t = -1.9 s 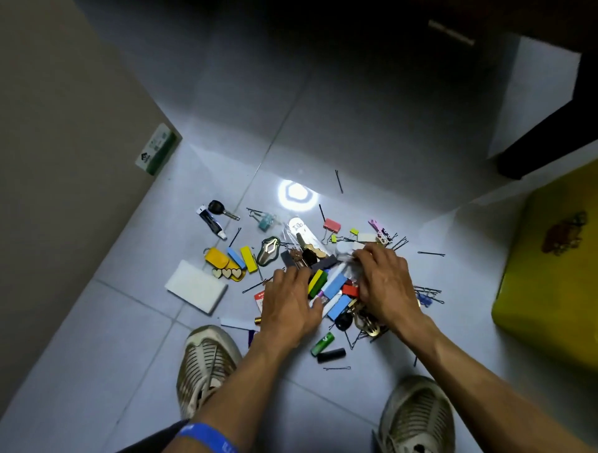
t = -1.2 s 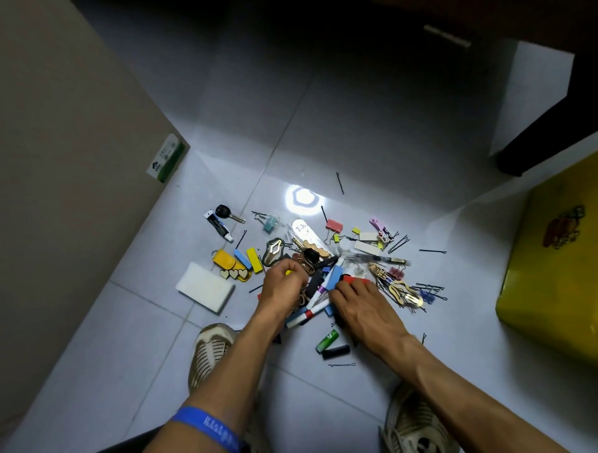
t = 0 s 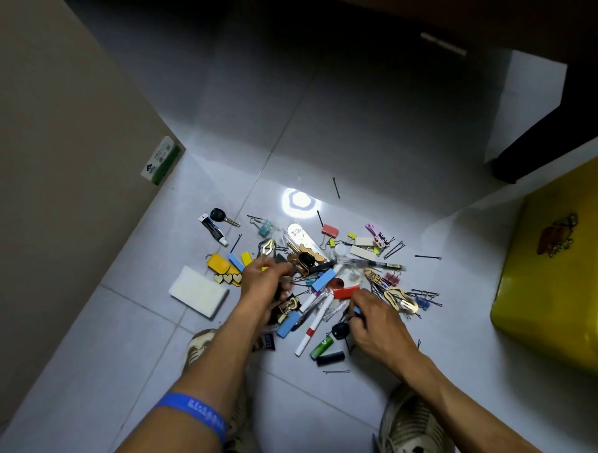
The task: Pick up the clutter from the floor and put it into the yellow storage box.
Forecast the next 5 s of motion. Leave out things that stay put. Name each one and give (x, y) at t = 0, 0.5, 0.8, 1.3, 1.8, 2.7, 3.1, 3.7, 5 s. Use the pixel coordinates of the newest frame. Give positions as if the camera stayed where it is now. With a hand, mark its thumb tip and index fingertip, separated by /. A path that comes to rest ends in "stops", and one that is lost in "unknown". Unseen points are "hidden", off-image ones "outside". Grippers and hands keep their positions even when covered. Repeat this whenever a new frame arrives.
yellow block: (247, 259) (247, 259) (247, 259) (247, 259) (247, 259) (247, 259) (247, 259) (258, 276) (264, 294)
light blue block: (235, 262) (235, 262) (235, 262) (235, 262) (235, 262) (235, 262) hidden hidden (272, 291)
light blue block: (323, 279) (323, 279) (323, 279) (323, 279) (325, 273) (294, 269) (225, 255) (238, 257) (241, 272)
light blue block: (289, 324) (289, 324) (289, 324) (289, 324) (289, 324) (289, 324) (289, 324) (289, 324) (278, 334)
green block: hidden hidden hidden (292, 281) (287, 284) (277, 290) hidden hidden hidden
red block: (346, 292) (345, 284) (354, 275) hidden hidden (354, 274) (285, 254) (309, 262) hidden
white block: (363, 253) (363, 253) (363, 253) hidden hidden (336, 259) (288, 276) (314, 279) hidden
left hand: (288, 269)/(280, 267) (288, 269)/(283, 252) (284, 258)/(281, 255) (309, 256)/(313, 258) (326, 280)/(318, 264) (297, 254)/(300, 258) (248, 253)/(227, 257) (257, 255)/(251, 261) (268, 274)/(270, 278)
right hand: (355, 315)/(351, 314) (346, 291)/(351, 288) (341, 284)/(342, 283) (363, 248)/(366, 239) (357, 262)/(365, 253) (333, 245)/(322, 243) (269, 262)/(271, 258) (294, 267)/(298, 263) (297, 328)/(292, 322)

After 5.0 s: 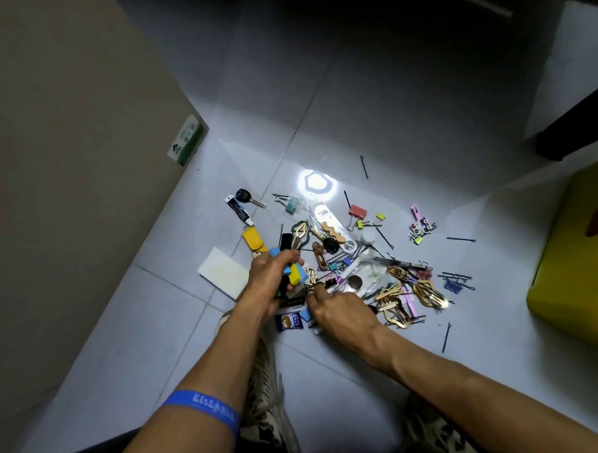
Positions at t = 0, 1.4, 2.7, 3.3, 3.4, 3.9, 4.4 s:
green battery: (349, 328) (349, 328) (349, 328) (349, 328) (349, 328) (320, 302) (290, 275)
white marker with red band: hidden hidden (360, 300) (347, 289) (374, 290) (395, 287) (335, 293)
left hand: (296, 255)/(299, 259) (597, 222)/(579, 224) (353, 276)/(344, 276) (323, 258)/(332, 255) (327, 265)/(332, 265) (350, 330)/(347, 326) (298, 284)/(291, 265)
right hand: (325, 309)/(320, 303) outside (382, 318)/(372, 305) (374, 304)/(374, 300) (386, 302)/(395, 301) (378, 300)/(378, 299) (355, 303)/(350, 292)

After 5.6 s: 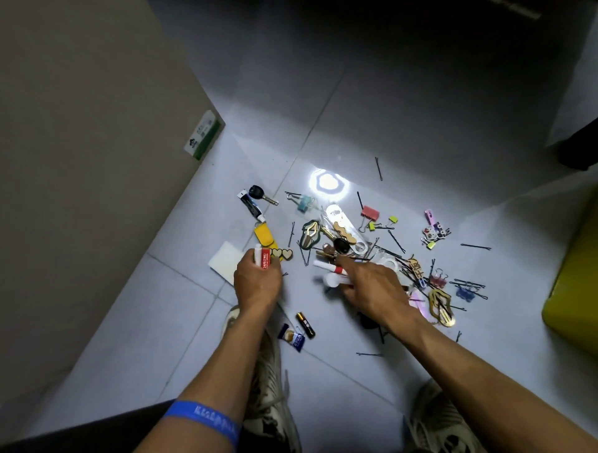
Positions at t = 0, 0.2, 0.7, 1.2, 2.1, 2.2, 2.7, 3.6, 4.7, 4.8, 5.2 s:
white sponge: (225, 262) (228, 251) (282, 254) (315, 255) outside stops
white marker with red band: (333, 268) (344, 269) (383, 214) (390, 201) outside outside stops
small red and white box: (265, 258) (243, 261) (265, 235) (301, 263) outside outside hidden hidden hidden hidden hidden
pink cartoon hair clip: (432, 220) (432, 220) (432, 220) (432, 220) hidden hidden hidden hidden (445, 269) (452, 273) (478, 287)
left hand: (272, 254)/(269, 258) (250, 257)/(231, 259) (277, 233)/(267, 242) (311, 237)/(312, 243) outside (500, 215)/(511, 212) (347, 232)/(334, 235) (281, 252)/(278, 248) (325, 266)/(325, 263) (329, 268)/(334, 260) (387, 287)/(385, 282)
right hand: (339, 286)/(330, 261) (347, 281)/(355, 275) (364, 238)/(370, 235) (371, 217)/(377, 225) outside outside (426, 229)/(424, 219) (366, 249)/(364, 240) (416, 258)/(428, 271) (416, 267)/(427, 270) (463, 287)/(463, 282)

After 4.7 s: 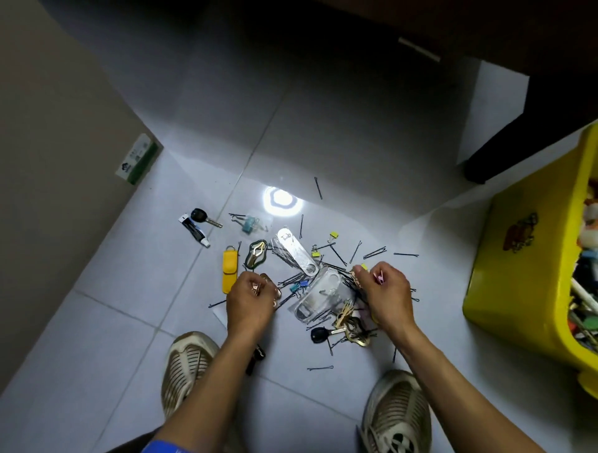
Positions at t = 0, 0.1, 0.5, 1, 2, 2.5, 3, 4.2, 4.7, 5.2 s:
purple candy packet: (242, 362) (242, 362) (242, 362) (242, 362) (242, 362) (242, 362) (242, 362) (242, 362) (247, 367) (240, 337)
pink cartoon hair clip: (378, 277) (385, 281) (409, 292) (411, 317) (425, 306) outside hidden hidden hidden hidden
gold hair clip: (381, 313) (381, 313) (381, 313) (386, 315) (398, 319) hidden hidden hidden hidden hidden
gold openwork hair clip: (356, 332) (356, 332) (356, 332) (356, 332) (397, 326) hidden hidden hidden hidden hidden
clear plastic case: (320, 295) (320, 295) (320, 295) (320, 295) (320, 295) (320, 295) hidden (307, 306) (296, 302) (299, 298)
left hand: (270, 285)/(270, 283) (274, 287)/(279, 279) (329, 300)/(327, 295) (353, 315)/(345, 315) (358, 296)/(359, 284) outside (364, 267)/(374, 259) (229, 324)/(241, 312) (242, 343)/(244, 324) (238, 320)/(237, 314)
right hand: (353, 270)/(364, 281) (355, 278)/(365, 279) (394, 292)/(395, 288) (390, 315)/(394, 327) (394, 303)/(407, 303) outside (398, 278)/(390, 271) (329, 306)/(316, 292) (314, 292)/(305, 287) (299, 301)/(308, 297)

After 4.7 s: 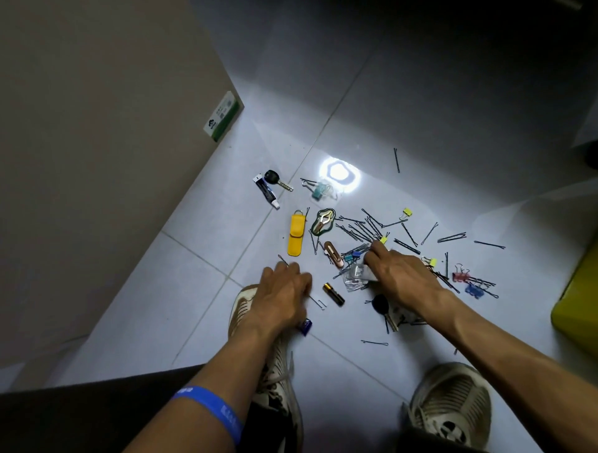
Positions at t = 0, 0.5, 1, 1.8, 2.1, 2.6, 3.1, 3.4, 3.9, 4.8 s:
single black-headed key: (276, 179) (276, 179) (276, 179) (276, 179) (276, 179) (276, 179) (276, 179) (277, 179) (369, 219) (388, 215)
small black and white tube: (266, 191) (266, 191) (266, 191) (266, 191) (266, 191) (266, 191) (266, 191) (261, 180) (357, 208) (359, 214)
yellow keyring case: (296, 234) (296, 234) (296, 233) (302, 222) (373, 228) hidden hidden hidden hidden hidden
purple candy packet: (305, 326) (301, 298) (297, 268) hidden hidden hidden hidden hidden hidden hidden
black and gold battery: (334, 294) (334, 294) hidden hidden (479, 218) hidden hidden hidden hidden hidden
brown hair clip: (334, 254) (334, 254) (336, 254) (358, 240) (456, 221) hidden hidden hidden hidden hidden
clear plastic case: (359, 275) (363, 272) (337, 280) (363, 238) (437, 255) outside outside stops
left hand: (302, 303)/(306, 286) (301, 282)/(301, 276) (306, 272)/(296, 259) (311, 222)/(299, 233) (404, 212)/(402, 225) outside (404, 213)/(413, 217) (294, 190)/(277, 176) (362, 231)/(353, 204) (362, 267)/(352, 246)
right hand: (379, 268)/(371, 262) (364, 274)/(373, 272) (341, 290)/(339, 266) (346, 242)/(352, 240) (454, 233)/(446, 212) outside (447, 241)/(435, 235) (392, 186)/(399, 160) (395, 223)/(394, 198) (450, 279)/(452, 266)

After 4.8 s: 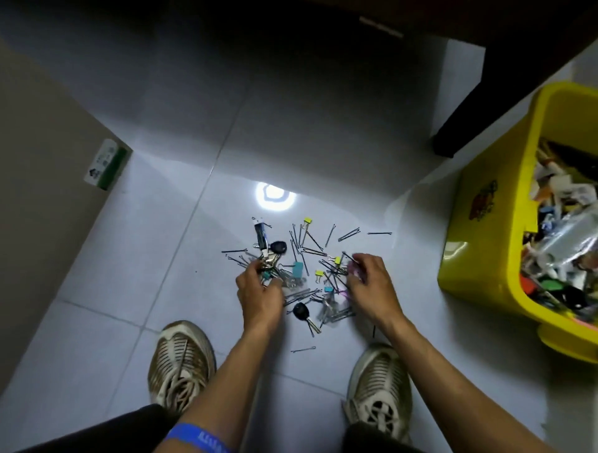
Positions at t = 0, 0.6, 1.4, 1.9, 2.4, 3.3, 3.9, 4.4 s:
small black and white tube: (261, 234) (261, 234) (261, 234) (314, 250) (364, 226) (478, 217) (557, 210) (557, 210)
black-headed key bunch: (302, 312) (301, 285) (299, 285) hidden hidden hidden hidden hidden
bunch of black bobby pins: (313, 262) (313, 262) (311, 267) (311, 239) (311, 254) stops
left hand: (274, 282)/(262, 263) (300, 293)/(305, 290) (278, 254)/(271, 230) (309, 250)/(312, 244) (361, 227)/(367, 219) (501, 195)/(512, 206) (393, 283)/(402, 288) (304, 303)/(292, 290)
right hand: (350, 272)/(351, 260) (360, 272)/(353, 268) (325, 267)/(358, 248) (318, 257)/(315, 249) (371, 234)/(364, 228) (595, 253)/(586, 233) (480, 336)/(480, 342) (368, 300)/(370, 294)

